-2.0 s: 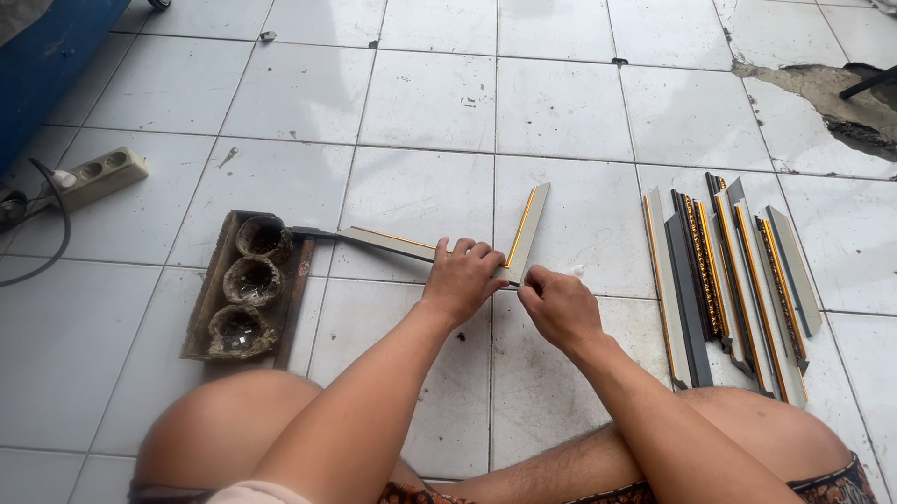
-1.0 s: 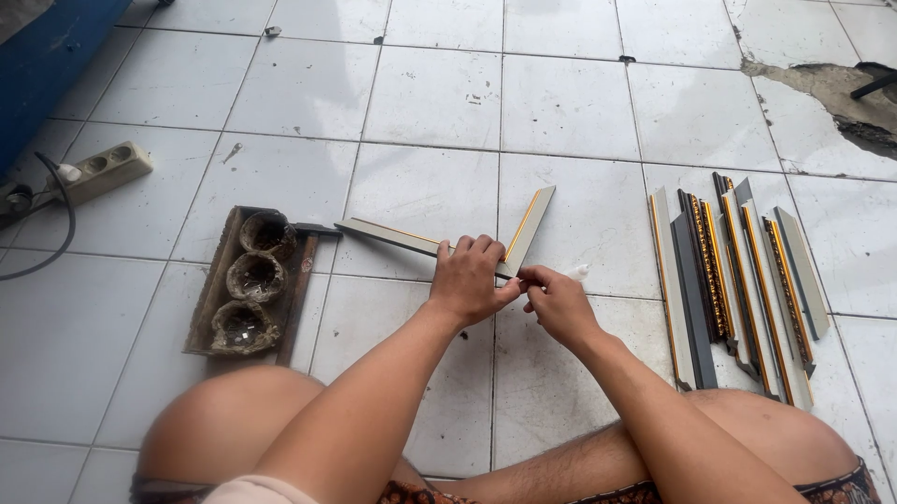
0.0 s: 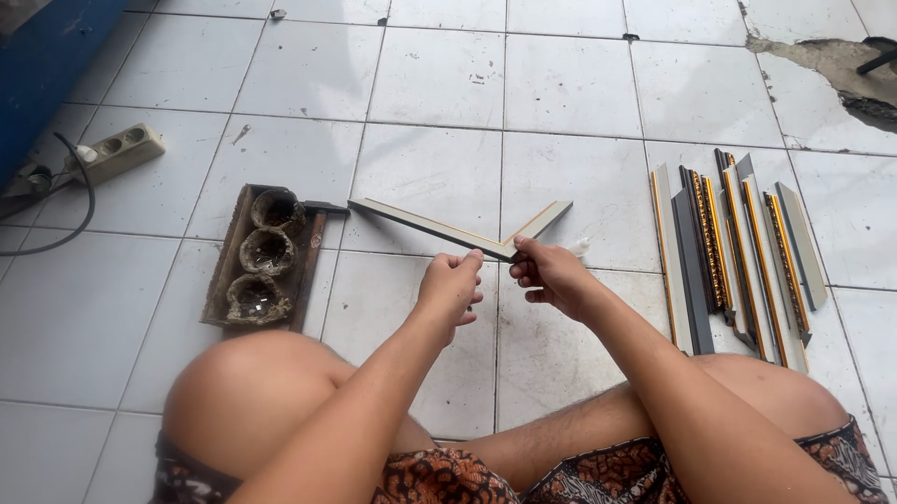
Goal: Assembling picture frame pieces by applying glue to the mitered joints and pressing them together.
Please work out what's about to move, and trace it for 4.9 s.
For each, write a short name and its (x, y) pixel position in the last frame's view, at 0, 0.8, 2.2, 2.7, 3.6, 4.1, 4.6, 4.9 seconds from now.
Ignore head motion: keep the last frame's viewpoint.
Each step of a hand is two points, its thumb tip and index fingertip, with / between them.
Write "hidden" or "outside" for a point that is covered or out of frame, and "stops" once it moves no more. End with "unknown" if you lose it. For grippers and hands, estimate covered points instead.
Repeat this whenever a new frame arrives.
L-shaped gray and gold frame half: (476, 245) (473, 261) (506, 210) (502, 209) (473, 198) (481, 198) (489, 201) (490, 203)
small white glue bottle: (579, 249) (579, 249) (579, 249) (579, 249) (579, 249) (579, 249) (575, 246) (559, 265)
left hand: (477, 257)/(471, 267) (471, 272)/(449, 253) (497, 217)/(488, 183) (496, 239)/(473, 167) (493, 257)/(496, 212) (489, 260)/(502, 216) (489, 262)/(508, 218) (485, 265)/(507, 221)
right hand: (516, 241)/(512, 263) (512, 281)/(510, 295) (541, 247)/(531, 230) (531, 248)/(524, 227) (566, 252)/(559, 222) (606, 257)/(617, 229) (572, 251)/(570, 248) (547, 279)/(545, 269)

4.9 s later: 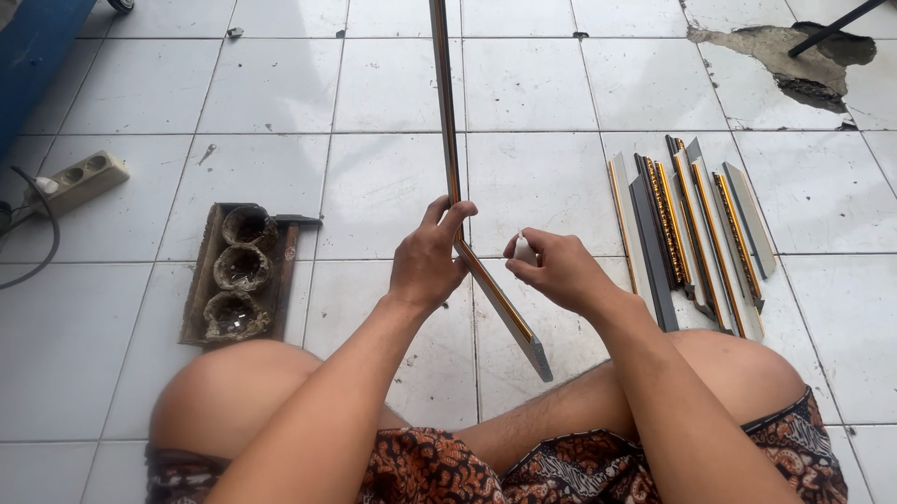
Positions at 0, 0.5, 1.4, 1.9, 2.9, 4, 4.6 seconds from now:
L-shaped gray and gold frame half: (454, 196) (460, 200) (465, 192) stops
small white glue bottle: (524, 251) (511, 260) (512, 249) (510, 248) (509, 246) (510, 247) (529, 226)
left hand: (455, 257)/(471, 212) (452, 250)/(475, 217) (456, 239)/(478, 212) (453, 239)/(485, 212) (454, 241)/(486, 210) (454, 243)/(488, 209) (462, 241)/(484, 208)
right hand: (513, 265)/(511, 256) (504, 280)/(499, 267) (495, 263)/(497, 255) (493, 260)/(496, 252) (493, 260)/(496, 253) (493, 257)/(500, 261) (517, 221)/(517, 233)

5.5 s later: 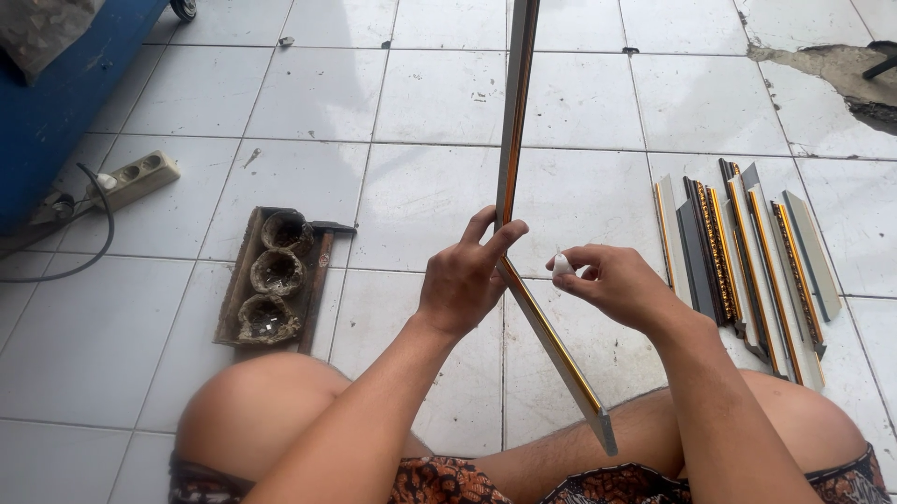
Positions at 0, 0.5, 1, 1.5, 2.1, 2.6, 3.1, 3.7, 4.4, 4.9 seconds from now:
L-shaped gray and gold frame half: (505, 213) (505, 214) (507, 215) (506, 214) (506, 214) (504, 214) (505, 214) (502, 212) (481, 216) (488, 223)
small white glue bottle: (562, 267) (560, 268) (559, 269) (557, 268) (558, 267) (559, 264) (564, 255) (563, 256) (562, 260) (586, 253)
left hand: (500, 259)/(522, 231) (500, 258)/(523, 230) (496, 259)/(523, 232) (499, 256)/(522, 228) (498, 258)/(520, 232) (497, 260)/(519, 232) (502, 263)/(520, 231) (504, 264)/(518, 232) (513, 261)/(508, 228) (532, 276)/(517, 230)
right hand: (563, 286)/(557, 266) (562, 288)/(556, 265) (559, 288)/(554, 265) (559, 288)/(553, 263) (558, 287)/(552, 264) (555, 281)/(548, 269) (557, 250)/(543, 261) (554, 252)/(542, 260) (547, 274)/(541, 270) (565, 263)/(565, 251)

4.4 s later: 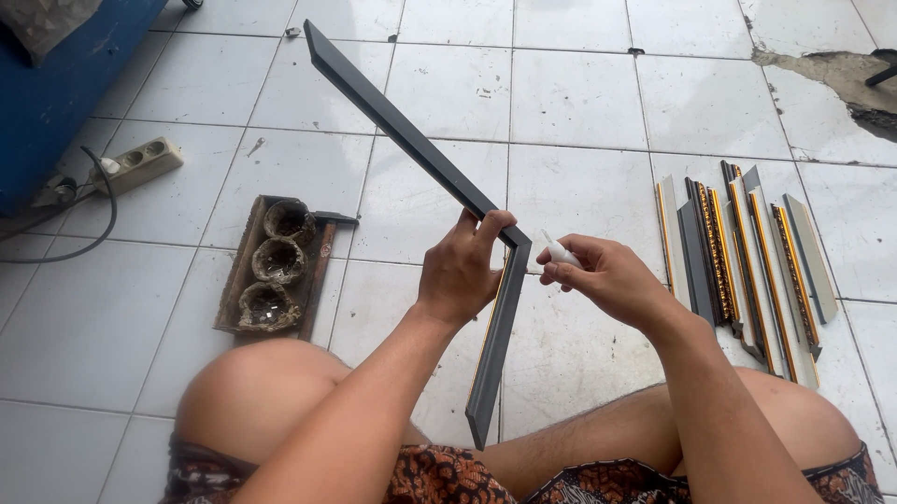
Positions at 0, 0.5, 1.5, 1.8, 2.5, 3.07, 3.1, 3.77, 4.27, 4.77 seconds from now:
small white glue bottle: (562, 255) (586, 249) (578, 254) (579, 255) (588, 251) stops
left hand: (514, 255)/(509, 223) (532, 270)/(518, 225) stops
right hand: (547, 268)/(542, 265) (565, 258)/(565, 247) (560, 263)/(567, 262) (559, 261)/(566, 262) (566, 256)/(571, 257) stops

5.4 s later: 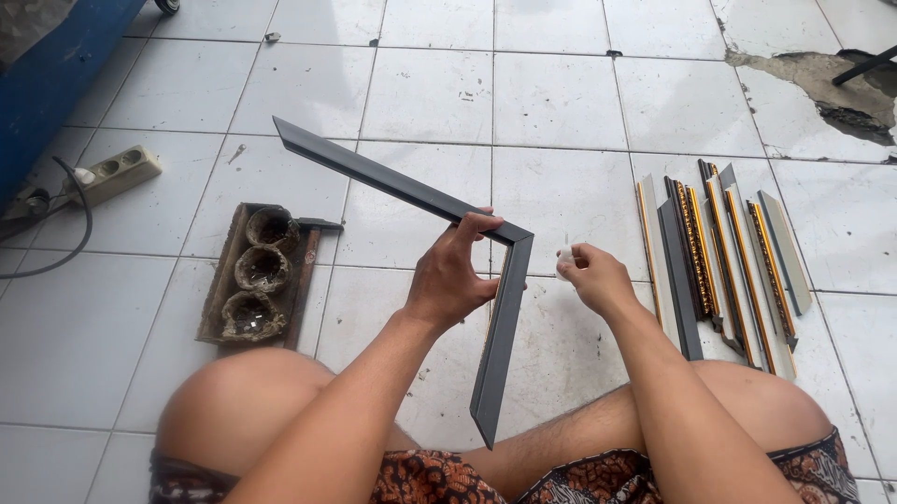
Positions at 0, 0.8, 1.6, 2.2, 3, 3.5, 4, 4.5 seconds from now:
L-shaped gray and gold frame half: (476, 220) (484, 225) (465, 230) (472, 228) (446, 227) (467, 258) (472, 236) (472, 236)
small white glue bottle: (566, 260) (563, 286) stops
left hand: (516, 272)/(497, 226) (525, 275)/(504, 228) (511, 243)/(479, 230) (483, 225)/(451, 197) (450, 224)/(420, 212) (466, 270)/(442, 253) (467, 269)/(438, 247) (443, 225)/(461, 264)
right hand: (563, 269)/(565, 255) (536, 222)/(559, 204) (556, 217)/(550, 262) (553, 214)/(538, 242) (484, 275)/(494, 310) (489, 273)/(480, 284) (495, 277)/(492, 266) (503, 253)/(493, 277)

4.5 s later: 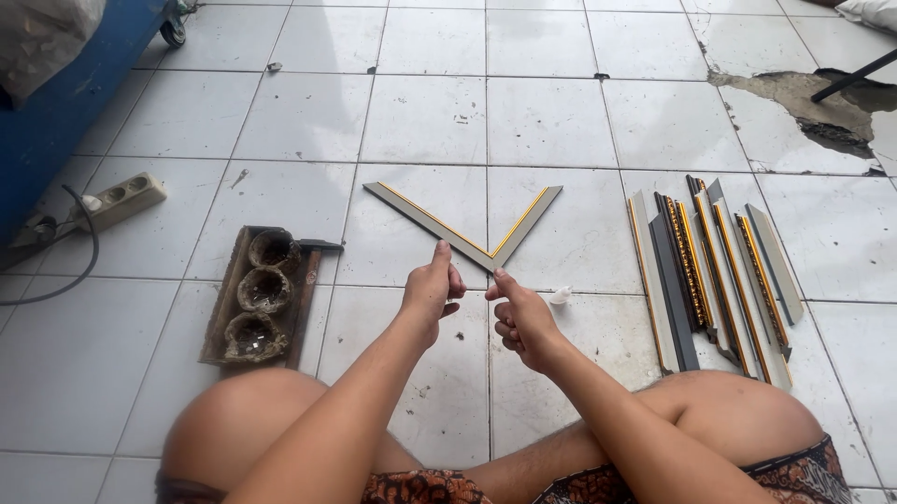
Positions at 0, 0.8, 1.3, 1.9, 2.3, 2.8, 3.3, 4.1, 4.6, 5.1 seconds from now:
long gray and gold frame strip: (755, 293) (755, 293) (765, 285) outside (806, 241) (790, 251) (831, 194) (455, 230) (417, 273) (431, 276)
short gray and gold frame strip: (775, 263) (775, 263) (775, 263) (775, 263) (775, 263) (768, 251) (773, 214) (461, 274) (472, 261) (491, 244)
left hand: (439, 246)/(458, 284) (460, 267)/(478, 283) (492, 273)/(495, 291) (478, 288)/(476, 307) (489, 284)/(486, 306) (491, 285)/(491, 305) (497, 274)/(496, 296) (466, 242)/(453, 257) (422, 258)/(422, 273) (436, 283)/(410, 283)
right hand: (499, 273)/(490, 296) (867, 294)/(852, 296) (792, 377)/(797, 376) (883, 333)/(873, 325) (818, 291)/(822, 301) (790, 289)/(804, 304) (792, 254)/(784, 258) (482, 315)/(486, 293) (487, 284)/(496, 280) (516, 275)/(524, 263)

